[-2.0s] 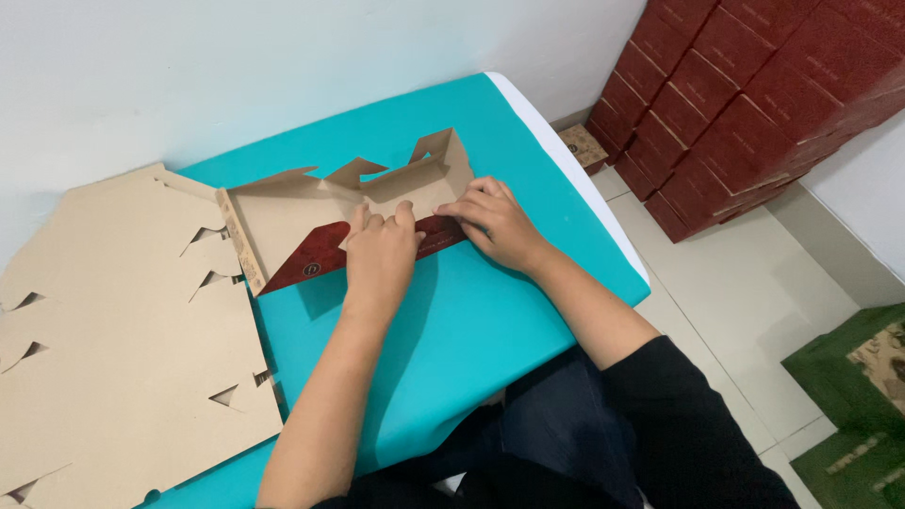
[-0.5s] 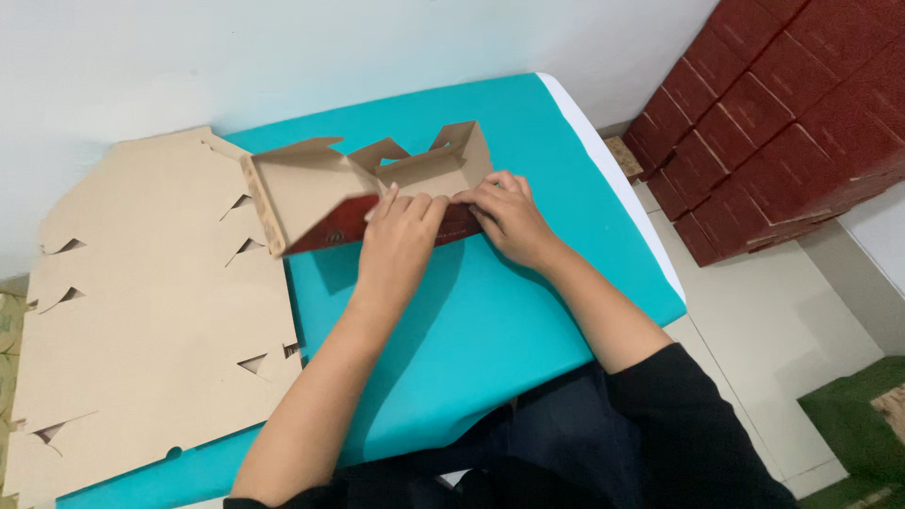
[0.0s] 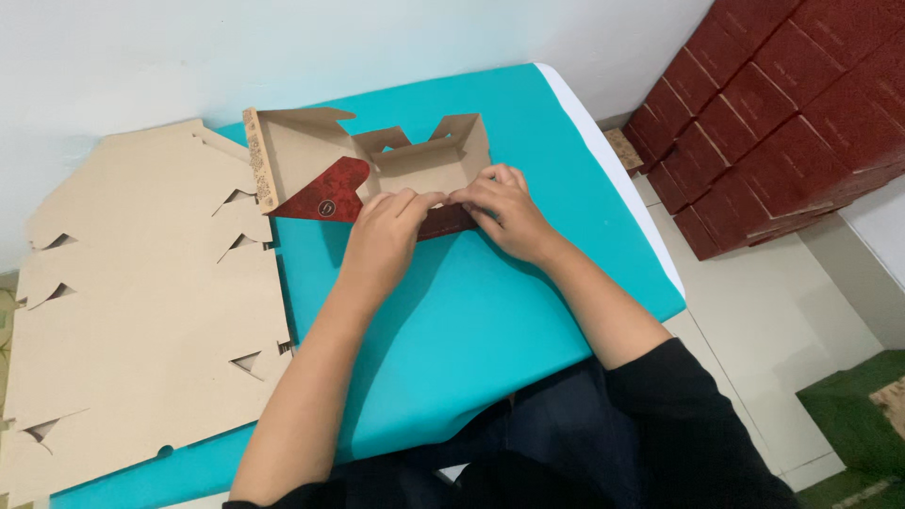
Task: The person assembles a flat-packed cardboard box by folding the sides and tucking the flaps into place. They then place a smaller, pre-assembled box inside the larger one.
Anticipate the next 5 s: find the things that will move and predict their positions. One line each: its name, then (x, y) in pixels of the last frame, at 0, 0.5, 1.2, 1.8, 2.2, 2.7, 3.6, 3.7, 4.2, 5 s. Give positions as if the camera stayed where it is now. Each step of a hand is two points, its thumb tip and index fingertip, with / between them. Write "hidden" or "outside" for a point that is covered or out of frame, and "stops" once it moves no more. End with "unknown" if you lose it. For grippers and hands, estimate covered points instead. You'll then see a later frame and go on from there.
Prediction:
red and brown cardboard box: (400, 177) (399, 176) (401, 175) (401, 175) (404, 174) (408, 155) (404, 140) (404, 140) (410, 147) (421, 150)
left hand: (426, 210)/(439, 198) (426, 211)/(438, 201) (433, 208)/(431, 213) (438, 234)/(430, 215) (432, 231)/(422, 222) (389, 190)/(383, 196) (399, 209)/(402, 183) (394, 210)/(396, 190) (407, 220)/(389, 202) (392, 203)/(398, 175)
right hand: (467, 210)/(451, 200) (466, 206)/(453, 199) (467, 208)/(453, 202) (469, 195)/(455, 181) (496, 157)/(484, 126) (490, 193)/(496, 179) (450, 196)/(432, 160) (443, 194)/(431, 155) (444, 200)/(445, 184) (456, 190)/(467, 179)

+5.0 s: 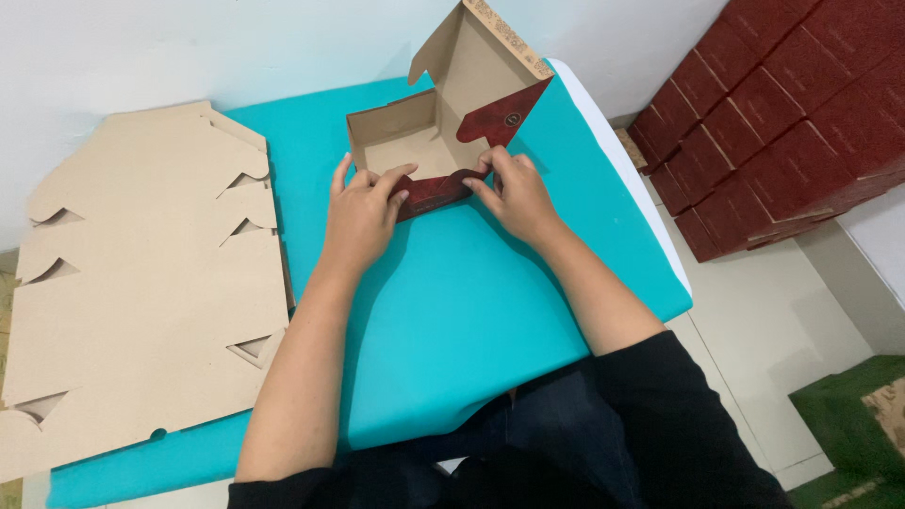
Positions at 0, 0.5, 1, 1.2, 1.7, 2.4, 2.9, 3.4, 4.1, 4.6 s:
left hand: (404, 194)/(411, 166) (409, 191)/(403, 179) (415, 198)/(400, 194) (415, 197)/(399, 196) (421, 211)/(408, 195) (415, 211)/(414, 196) (422, 214)/(422, 198) (422, 213)/(429, 189) (428, 206)/(424, 199) (441, 211)/(427, 192)
right hand: (469, 184)/(481, 173) (464, 184)/(476, 173) (456, 193)/(455, 176) (458, 194)/(457, 178) (458, 193)/(456, 176) (472, 182)/(452, 173) (454, 199)/(448, 177) (452, 197)/(446, 195) (468, 184)/(454, 181) (461, 185)/(452, 181)

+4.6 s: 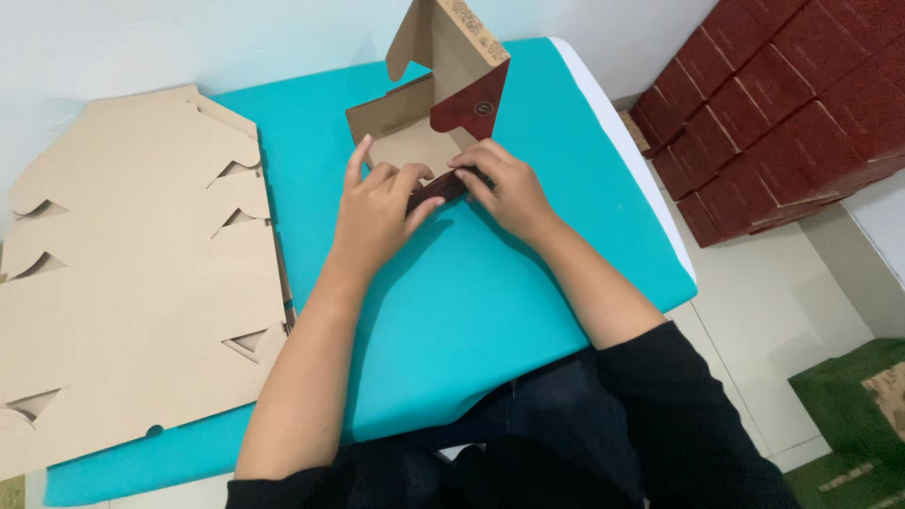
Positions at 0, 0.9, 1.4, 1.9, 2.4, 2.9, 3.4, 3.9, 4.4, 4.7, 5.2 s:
red and brown cardboard box: (427, 131) (427, 130) (427, 173) (436, 172) (438, 179) stops
left hand: (440, 198)/(425, 178) (428, 185)/(418, 186) (345, 142)/(320, 105) (391, 168)/(361, 116) (392, 182)/(365, 122) (386, 181)/(365, 122) (386, 180)/(364, 124) (387, 182)/(364, 123) (386, 181)/(364, 124) (384, 188)/(366, 126) (383, 192)/(367, 124)
right hand: (460, 170)/(451, 166) (465, 173)/(458, 172) (489, 163)/(477, 165) (469, 158)/(494, 122) (470, 162)/(501, 118) (480, 155)/(499, 116) (482, 155)/(500, 116) (482, 157)/(500, 116) (483, 155)/(501, 115) (483, 157)/(500, 114) (498, 151)/(502, 101)

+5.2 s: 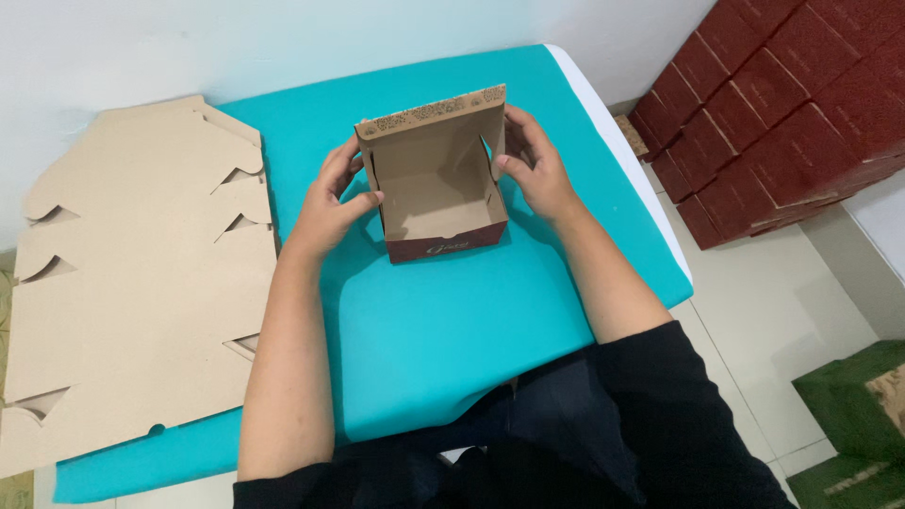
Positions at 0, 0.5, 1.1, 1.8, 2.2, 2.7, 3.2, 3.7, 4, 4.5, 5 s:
left hand: (382, 196)/(366, 130) (378, 207)/(376, 133) (375, 228)/(381, 156) (374, 228)/(363, 230) (386, 239)/(378, 236) (389, 234)/(382, 240) (385, 238)/(383, 246) (385, 242)/(381, 248) (384, 245)/(380, 251) (404, 248)/(395, 235) (398, 249)/(391, 235)
right hand: (494, 155)/(497, 107) (494, 180)/(489, 129) (498, 206)/(493, 161) (518, 206)/(519, 201) (508, 204)/(512, 203) (508, 204)/(514, 210) (506, 201)/(508, 206) (501, 208)/(508, 206) (501, 206)/(496, 196) (493, 218)/(491, 203) (496, 214)/(507, 184)

